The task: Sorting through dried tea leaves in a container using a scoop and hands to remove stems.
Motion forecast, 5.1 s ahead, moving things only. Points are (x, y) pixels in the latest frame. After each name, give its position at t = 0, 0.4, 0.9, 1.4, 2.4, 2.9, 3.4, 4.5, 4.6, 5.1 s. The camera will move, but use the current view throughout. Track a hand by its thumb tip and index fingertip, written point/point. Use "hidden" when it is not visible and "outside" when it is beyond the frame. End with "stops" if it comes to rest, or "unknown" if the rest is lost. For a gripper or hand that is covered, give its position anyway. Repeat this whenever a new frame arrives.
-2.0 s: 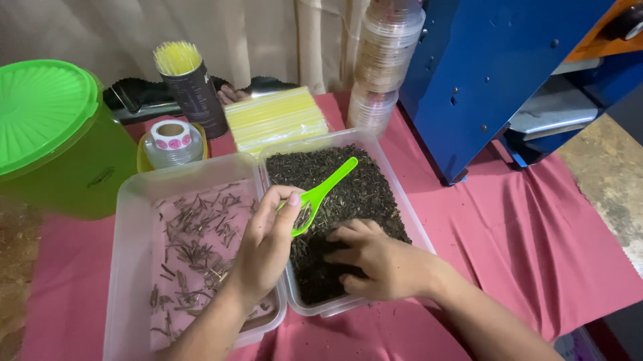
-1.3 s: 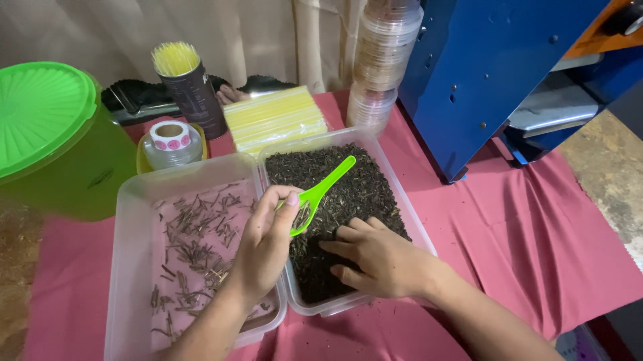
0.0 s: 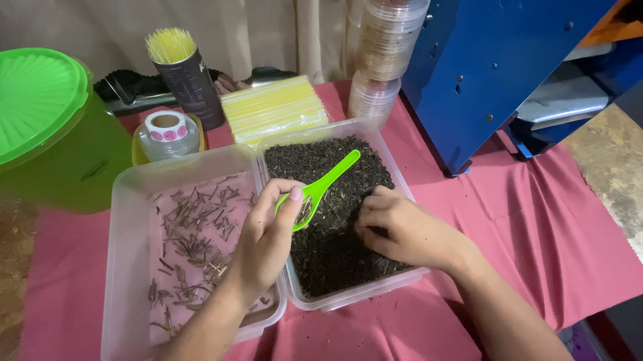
left hand: (296, 190)/(307, 191) (307, 207)/(307, 194) (299, 203)/(309, 191) (301, 205)/(307, 192) (299, 199)/(304, 196) stops
right hand: (361, 239)/(368, 237) (363, 230)/(371, 230) (353, 231)/(383, 232) (354, 227)/(377, 232) (371, 183)/(381, 192) (374, 182)/(377, 188) (347, 230)/(341, 231) (351, 236)/(351, 240) (350, 224)/(350, 227) (337, 201)/(329, 187)

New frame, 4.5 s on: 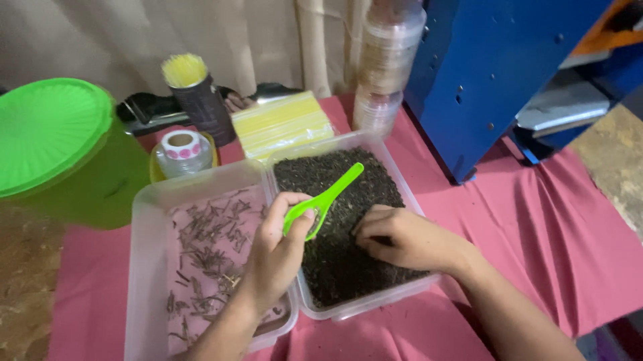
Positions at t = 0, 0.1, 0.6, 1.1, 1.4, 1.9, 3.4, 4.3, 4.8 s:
right hand: (359, 246)/(359, 249) (358, 234)/(357, 236) (345, 211)/(336, 198) (341, 210)/(345, 203) (339, 209)/(344, 207) (344, 220)/(345, 217) (349, 219)/(349, 220) (355, 217)/(357, 216) (330, 223)/(322, 209)

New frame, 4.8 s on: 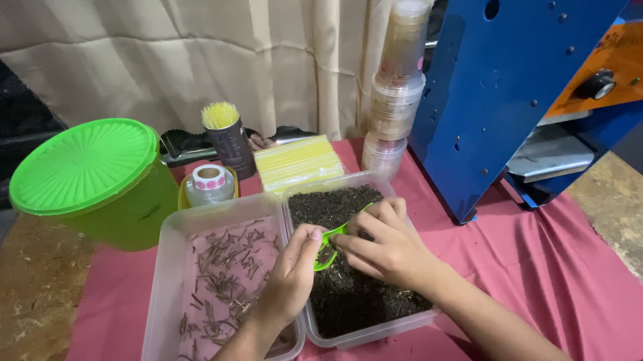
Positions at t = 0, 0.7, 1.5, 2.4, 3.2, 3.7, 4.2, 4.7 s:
green plastic scoop: (331, 239) (322, 221) stops
left hand: (317, 233)/(329, 244) (305, 225)/(315, 234) (305, 226)/(313, 234) (300, 226)/(309, 233) (306, 227)/(315, 233) (305, 225)/(314, 226) (308, 227)/(317, 230) (308, 225)/(319, 231)
right hand: (340, 250)/(334, 237) (331, 272)/(328, 268) (328, 280)/(322, 275) (334, 259)/(336, 260) (327, 229)/(327, 221) (344, 234)/(339, 232) (342, 233)/(334, 227) (351, 224)/(351, 229)

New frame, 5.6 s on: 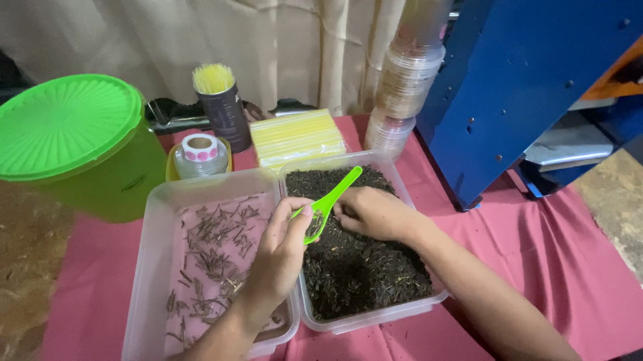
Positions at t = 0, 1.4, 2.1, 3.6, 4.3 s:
right hand: (340, 219)/(345, 218) (356, 220)/(350, 222) (357, 223)/(354, 221) (362, 209)/(353, 211) (363, 229)/(356, 226)

